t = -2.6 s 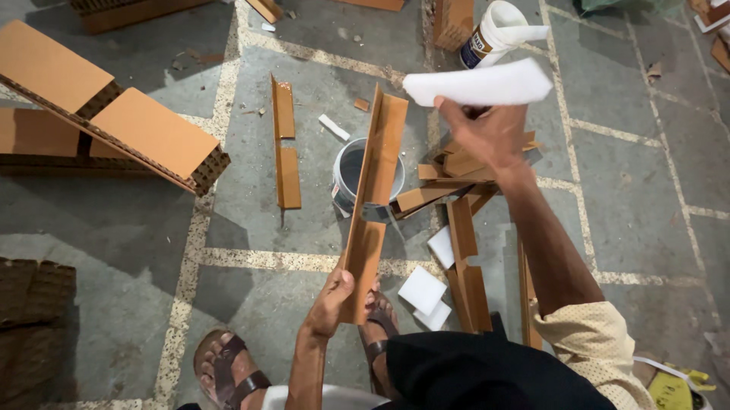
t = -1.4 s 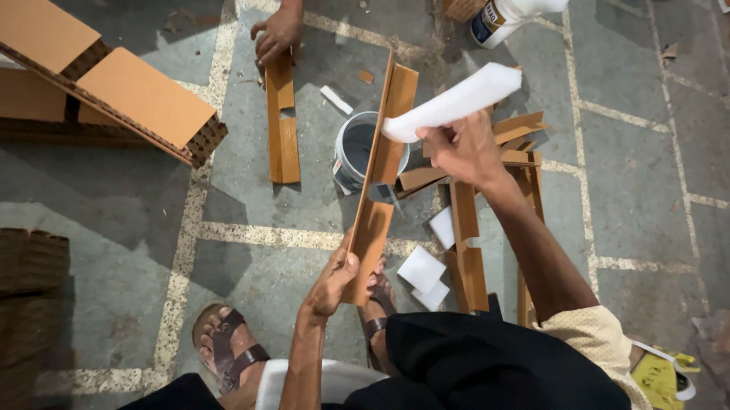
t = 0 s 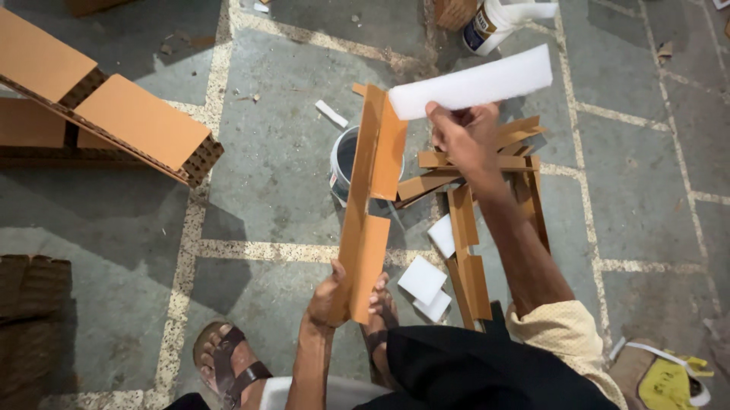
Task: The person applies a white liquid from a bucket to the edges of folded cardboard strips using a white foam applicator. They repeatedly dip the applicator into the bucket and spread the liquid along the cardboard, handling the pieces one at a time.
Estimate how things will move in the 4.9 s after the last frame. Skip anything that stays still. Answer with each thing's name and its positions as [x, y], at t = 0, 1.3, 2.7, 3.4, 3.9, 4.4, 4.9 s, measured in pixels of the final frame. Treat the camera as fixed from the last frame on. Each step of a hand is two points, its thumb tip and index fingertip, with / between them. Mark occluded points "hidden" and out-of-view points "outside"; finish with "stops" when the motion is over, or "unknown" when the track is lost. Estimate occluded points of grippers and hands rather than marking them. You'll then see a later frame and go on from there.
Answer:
notched brown cardboard angle strip: [370, 205] [386, 204] [389, 204] [390, 204] [380, 205] [376, 201] [372, 202]
long white foam applicator: [471, 85] [491, 77] [449, 196] [482, 178] [470, 72] [510, 97] [455, 128]
left hand: [331, 259]/[380, 266] [343, 269]/[387, 279] [347, 273]/[383, 272] [346, 275]/[383, 268] [349, 279]/[359, 252] [350, 273]/[351, 244] [348, 272]/[360, 238]
right hand: [430, 107]/[430, 116] [442, 92]/[441, 99] [421, 210]/[409, 206] [437, 202]/[432, 188] [435, 109]/[440, 103] [457, 130]/[452, 125] [427, 152]/[421, 145]

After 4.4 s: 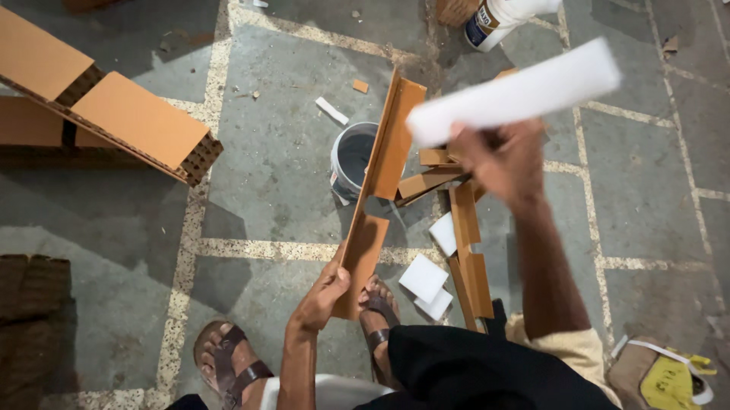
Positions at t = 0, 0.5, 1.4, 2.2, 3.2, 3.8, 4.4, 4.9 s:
notched brown cardboard angle strip: [375, 197] [371, 199] [378, 203] [347, 200] [296, 232] [302, 231] [298, 234] [290, 236]
long white foam applicator: [513, 93] [456, 124] [481, 88] [395, 172] [369, 137] [388, 124] [372, 175] [315, 263]
left hand: [349, 269]/[350, 239] [347, 269]/[359, 234] [356, 274]/[362, 237] [323, 267]/[340, 230] [273, 260]/[314, 248] [296, 259]/[317, 250] [300, 263]/[315, 255] [296, 267]/[310, 261]
right hand: [459, 127]/[453, 122] [427, 149]/[421, 141] [437, 116]/[435, 117] [382, 195]/[370, 187] [371, 152]/[370, 143] [385, 147]/[387, 144] [376, 195]/[376, 200] [323, 275]/[300, 255]

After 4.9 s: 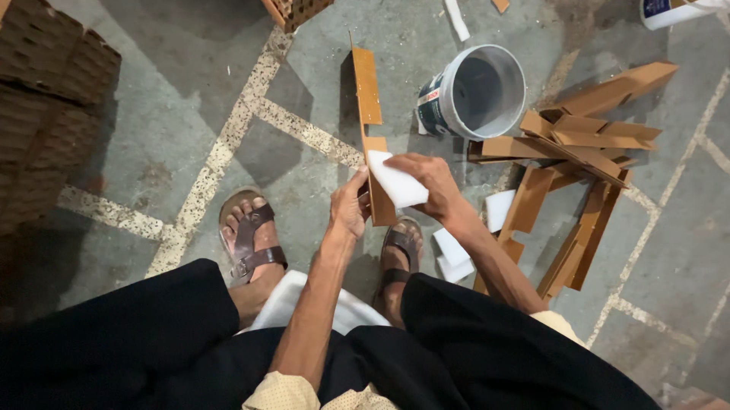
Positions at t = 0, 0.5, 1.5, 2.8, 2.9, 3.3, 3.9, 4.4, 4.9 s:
long white foam applicator: [396, 179] [447, 106] [412, 78] [395, 96] [385, 120] [391, 133] [440, 175] [402, 235] [404, 122]
left hand: [361, 169]/[373, 170] [354, 170]/[368, 172] [349, 173]/[360, 177] [352, 172]/[361, 176] [354, 171]/[364, 176] [357, 170]/[366, 185] [354, 168]/[367, 176] [357, 166]/[370, 179] [356, 169]/[368, 183]
right hand: [395, 195]/[387, 162] [420, 119]/[425, 107] [400, 101]/[396, 96] [406, 123]/[390, 123] [384, 140]/[377, 131] [388, 158]/[381, 150] [415, 191]/[409, 185] [391, 241]/[385, 224] [398, 135]/[389, 132]

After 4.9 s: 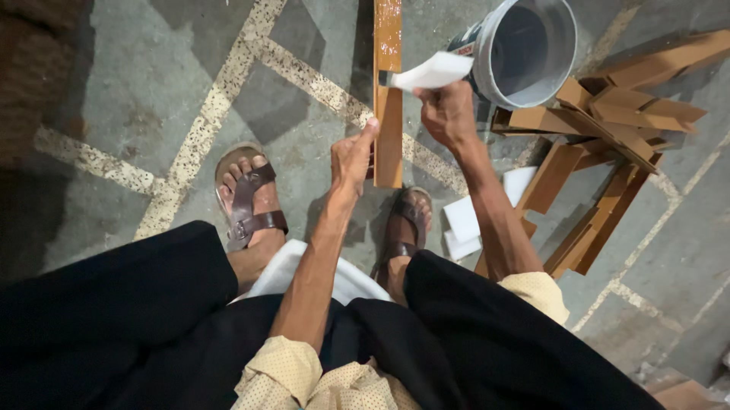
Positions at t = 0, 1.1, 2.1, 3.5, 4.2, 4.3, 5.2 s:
notched brown cardboard angle strip: [388, 83] [385, 83] [385, 85] [399, 129] [399, 90] [402, 86] [420, 95]
long white foam applicator: [432, 72] [415, 71] [415, 169] [664, 62] [518, 42] [526, 38] [518, 141]
left hand: [371, 123]/[382, 140] [372, 125]/[377, 137] [369, 122]/[375, 133] [355, 103]/[363, 95] [290, 70]/[319, 66] [305, 72]/[331, 47] [351, 95]/[336, 40]
right hand: [424, 87]/[414, 82] [402, 105]/[399, 95] [405, 188]/[395, 177] [608, 78]/[614, 63] [504, 61]/[512, 53] [515, 57]/[521, 52] [500, 141]/[496, 141]

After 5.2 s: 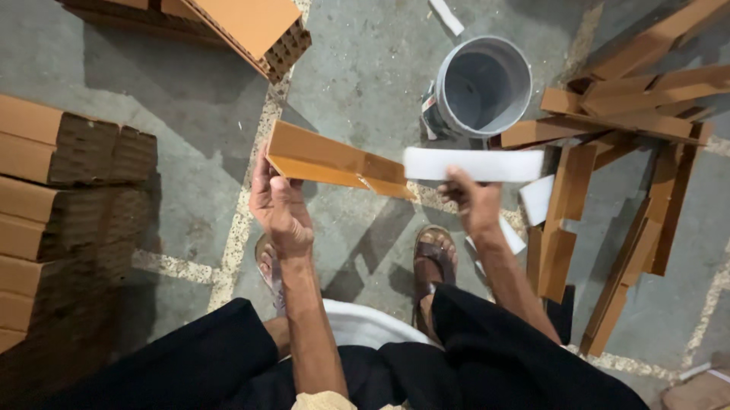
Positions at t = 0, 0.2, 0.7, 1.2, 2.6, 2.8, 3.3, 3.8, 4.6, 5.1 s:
notched brown cardboard angle strip: [341, 163] [336, 162] [331, 165] [322, 161] [344, 169] [351, 169] [365, 167] [371, 160] [348, 139] [350, 151]
long white foam applicator: [472, 165] [435, 181] [418, 186] [403, 170] [434, 191] [414, 182] [448, 215] [462, 196] [418, 170] [350, 103]
left hand: [277, 183]/[266, 146] [277, 182]/[265, 147] [292, 182]/[271, 149] [314, 185]/[293, 160] [325, 180]/[307, 146] [331, 183]/[313, 145] [349, 186]/[331, 148] [354, 182]/[335, 141] [358, 174]/[373, 171] [350, 188]/[370, 187]
right hand: [453, 171]/[453, 170] [412, 183]/[413, 184] [390, 183]/[399, 186] [363, 173]/[377, 172] [390, 179]/[394, 163] [385, 167]/[389, 154] [412, 213]/[415, 188] [417, 172]/[433, 150] [393, 182]/[403, 172] [351, 111]/[350, 103]

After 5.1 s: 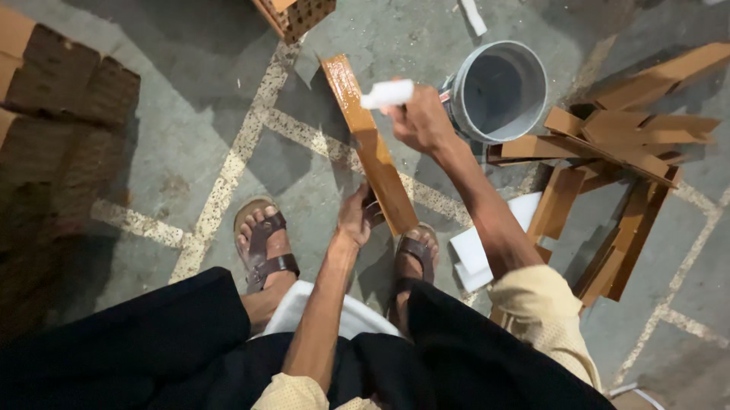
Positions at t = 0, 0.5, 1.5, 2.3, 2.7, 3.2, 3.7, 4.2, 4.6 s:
notched brown cardboard angle strip: [368, 143] [359, 146] [356, 142] [365, 138] [392, 109] [420, 144] [437, 162] stops
long white foam applicator: [388, 95] [360, 81] [397, 180] [505, 168] [548, 208] [636, 103] [587, 72] [592, 70] [531, 74]
left hand: [363, 181]/[382, 183] [355, 184]/[372, 185] [352, 184]/[368, 183] [354, 177]/[360, 160] [372, 155]/[373, 125] [379, 184]/[387, 155] [394, 201]/[405, 176] [398, 201]/[408, 176] [400, 202]/[411, 172]
right hand: [387, 103]/[387, 95] [369, 99]/[364, 93] [408, 207]/[394, 198] [470, 187]/[466, 188] [518, 213]/[511, 216] [582, 110]/[573, 109] [556, 93]/[552, 88] [561, 96]/[552, 92] [527, 109]/[519, 101]

